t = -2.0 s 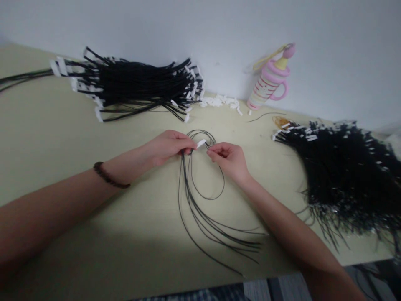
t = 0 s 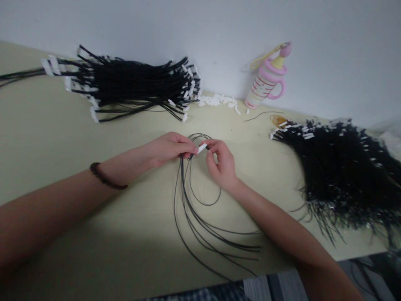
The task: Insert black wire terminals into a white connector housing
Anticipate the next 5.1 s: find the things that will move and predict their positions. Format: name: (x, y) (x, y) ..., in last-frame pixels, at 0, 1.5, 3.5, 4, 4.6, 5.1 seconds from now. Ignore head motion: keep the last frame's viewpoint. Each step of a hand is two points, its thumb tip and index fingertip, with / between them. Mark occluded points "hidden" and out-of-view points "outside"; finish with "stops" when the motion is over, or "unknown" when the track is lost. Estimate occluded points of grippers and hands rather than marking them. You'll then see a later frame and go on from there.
black wire harness with white connectors: (195, 154) (179, 131) (187, 146) (188, 147) (190, 150) (190, 154)
left hand: (198, 153)/(193, 158) (182, 125)/(178, 131) (189, 147)/(185, 152) (189, 143)/(188, 149) (190, 148)/(188, 151) (193, 151)/(190, 155)
right hand: (209, 153)/(210, 155) (212, 155)/(213, 154) (209, 154)/(210, 162) (210, 155)/(212, 162) (210, 159)/(210, 165) (209, 159)/(210, 165)

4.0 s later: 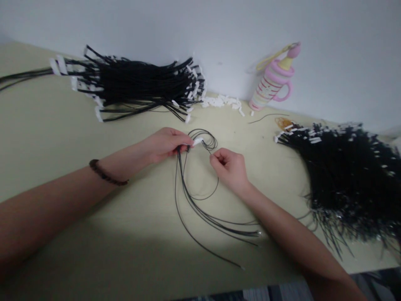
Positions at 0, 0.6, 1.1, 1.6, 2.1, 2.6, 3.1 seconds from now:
black wire harness with white connectors: (190, 149) (193, 153) (193, 156) (195, 164) (191, 146) (190, 166) (195, 151)
left hand: (192, 145)/(190, 151) (192, 150)/(191, 153) (196, 153)/(193, 158) (197, 161)/(197, 166) (193, 143)/(189, 149) (191, 161)/(188, 164) (198, 146)/(196, 152)
right hand: (213, 158)/(214, 165) (212, 162)/(213, 168) (212, 162)/(212, 168) (209, 166)/(207, 170) (213, 159)/(211, 159) (221, 151)/(218, 147) (209, 160)/(208, 160)

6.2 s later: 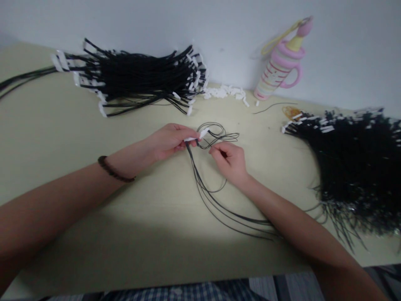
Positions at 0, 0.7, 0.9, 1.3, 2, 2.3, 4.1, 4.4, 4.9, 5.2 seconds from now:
black wire harness with white connectors: (198, 143) (200, 145) (203, 151) (203, 147) (198, 153) (200, 150) (201, 146) stops
left hand: (199, 137)/(194, 146) (204, 141)/(200, 148) (206, 148)/(205, 153) (203, 141)/(200, 148) (201, 149)/(199, 155) (203, 145)/(202, 151) (203, 141)/(201, 148) (202, 139)/(200, 147) unknown
right hand: (214, 150)/(210, 155) (211, 154)/(208, 159) (211, 153)/(206, 156) (210, 150)/(204, 150) (237, 133)/(236, 122) (205, 159)/(204, 162) (198, 164)/(202, 161) (233, 149)/(227, 151) (316, 93)/(300, 90) (214, 149)/(212, 154)

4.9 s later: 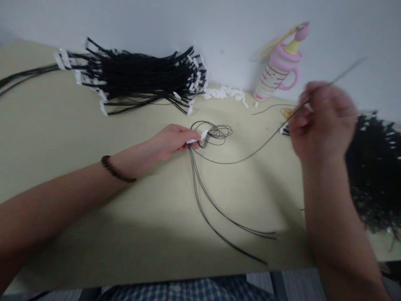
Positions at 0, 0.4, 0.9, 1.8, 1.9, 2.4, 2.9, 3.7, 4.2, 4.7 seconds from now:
black wire harness with white connectors: (200, 143) (199, 143) (200, 144) (200, 145) (200, 145) (200, 145) (203, 150) (185, 121) (202, 156) (201, 144)
right hand: (312, 94)/(296, 91) (213, 148)/(212, 153) (215, 148)/(215, 154) (216, 147)/(215, 153) (216, 146)/(214, 152) (216, 146)/(214, 153) (213, 151)/(212, 156) (216, 149)/(213, 149) (245, 127)/(243, 116) (196, 161)/(194, 163)

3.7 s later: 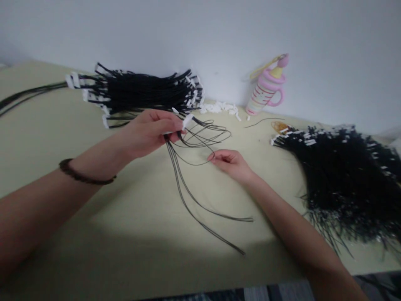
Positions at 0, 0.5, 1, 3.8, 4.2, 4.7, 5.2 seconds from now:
black wire harness with white connectors: (181, 135) (196, 168) (196, 156) (193, 152) (196, 156) (196, 156) (197, 160)
left hand: (183, 128)/(182, 133) (196, 167)/(195, 173) (197, 153)/(197, 159) unknown
right hand: (210, 161)/(208, 160) (236, 140)/(234, 131) (191, 172)/(190, 174) (212, 162)/(209, 165) (208, 162)/(204, 162) (209, 162)/(205, 167) (207, 164)/(205, 169)

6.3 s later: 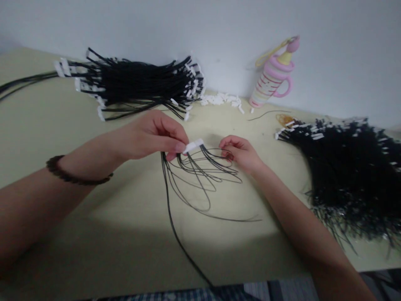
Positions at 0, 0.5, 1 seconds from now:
black wire harness with white connectors: (187, 157) (187, 134) (197, 171)
left hand: (185, 149)/(181, 155) (186, 125)/(188, 130) (196, 171)/(193, 175)
right hand: (222, 148)/(221, 147) (213, 182)/(203, 180) (219, 160)/(208, 146)

